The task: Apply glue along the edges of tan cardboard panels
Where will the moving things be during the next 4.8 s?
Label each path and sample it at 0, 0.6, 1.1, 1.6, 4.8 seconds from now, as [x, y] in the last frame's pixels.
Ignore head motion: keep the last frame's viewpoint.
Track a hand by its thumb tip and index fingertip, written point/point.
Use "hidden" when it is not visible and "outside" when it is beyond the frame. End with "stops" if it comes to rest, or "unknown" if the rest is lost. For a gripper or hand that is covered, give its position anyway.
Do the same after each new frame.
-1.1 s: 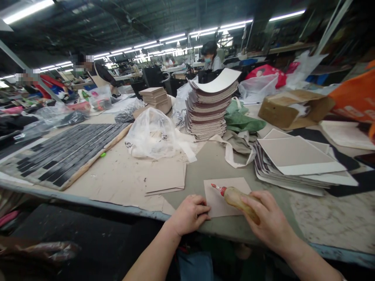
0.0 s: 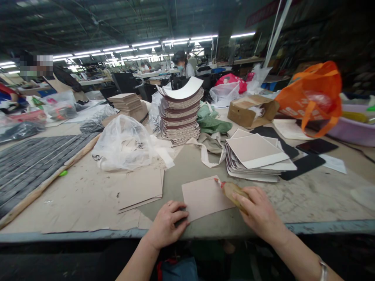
glue squeeze bottle with red nozzle: [236, 194] [208, 198] [217, 203] [218, 214] hidden
tan cardboard panel: [207, 197] [207, 197] [207, 197] [207, 197] [93, 183]
left hand: [186, 220]/[190, 217] [185, 220]/[189, 217] [184, 217]/[186, 219] [183, 217]/[186, 220] [97, 202]/[75, 177]
right hand: [243, 201]/[232, 197] [216, 202]/[211, 196] [225, 207]/[218, 203] [228, 216]/[218, 213] unknown

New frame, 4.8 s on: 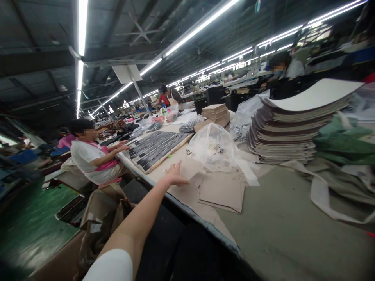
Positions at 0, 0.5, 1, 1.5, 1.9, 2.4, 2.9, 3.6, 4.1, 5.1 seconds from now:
glue squeeze bottle with red nozzle: hidden hidden outside outside hidden hidden outside [329, 259] outside outside
tan cardboard panel: [187, 169] [172, 166] stops
tan cardboard panel: [223, 190] [223, 190] [224, 189] [255, 200] [280, 251] [288, 255] [315, 258] [312, 251] stops
left hand: [190, 184]/[181, 160] [189, 172]/[182, 157] [215, 202]/[222, 176] [252, 220]/[238, 184] [270, 242]/[273, 210] [282, 215]/[270, 208] [283, 238]/[270, 238] [280, 270]/[281, 257] [277, 264]/[278, 258] [273, 261]/[272, 246]

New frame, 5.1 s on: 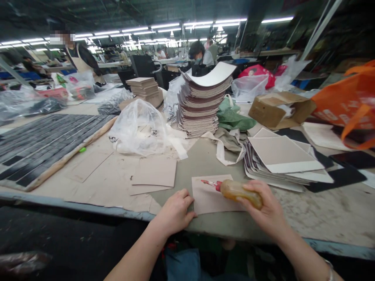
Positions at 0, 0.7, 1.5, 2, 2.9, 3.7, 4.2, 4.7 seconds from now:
glue squeeze bottle with red nozzle: [239, 193] [231, 202] [278, 195] [287, 207] [285, 205] hidden hidden [284, 191]
tan cardboard panel: [216, 194] [216, 194] [216, 194] [216, 194] [216, 194] [221, 193] [106, 177] [109, 177]
left hand: [195, 215]/[195, 204] [195, 212]/[194, 210] [193, 210]/[194, 209] [194, 210]/[194, 207] [195, 214]/[193, 204] [210, 220]/[211, 172] [113, 186]/[96, 166] [151, 190]/[159, 161]
right hand: [241, 197]/[242, 189] [237, 205]/[234, 199] [280, 198]/[284, 189] [290, 210]/[289, 201] [286, 208]/[285, 198] unknown

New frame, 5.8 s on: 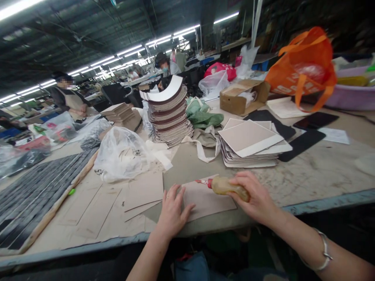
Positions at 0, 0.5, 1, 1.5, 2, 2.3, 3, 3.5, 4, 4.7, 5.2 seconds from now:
glue squeeze bottle with red nozzle: [227, 187] [203, 196] [228, 192] [227, 194] [225, 192] [216, 198] [218, 207] [240, 187] [260, 187] [267, 193] [264, 194]
left hand: [192, 205]/[186, 190] [180, 207]/[186, 204] [181, 208]/[186, 205] [182, 207]/[187, 206] [182, 209]/[187, 209] [181, 210]/[187, 209] [181, 209]/[187, 209] [186, 213]/[187, 205] [202, 227]/[199, 182] [203, 227]/[201, 181] [204, 227]/[202, 180]
right hand: [233, 191]/[231, 184] [213, 202]/[201, 204] [236, 198]/[225, 195] [235, 199]/[224, 195] [228, 194]/[227, 186] [222, 200]/[217, 194] [222, 207]/[218, 200] [243, 191]/[242, 179] [265, 190]/[263, 182] [269, 197]/[264, 187] [267, 196]/[262, 186]

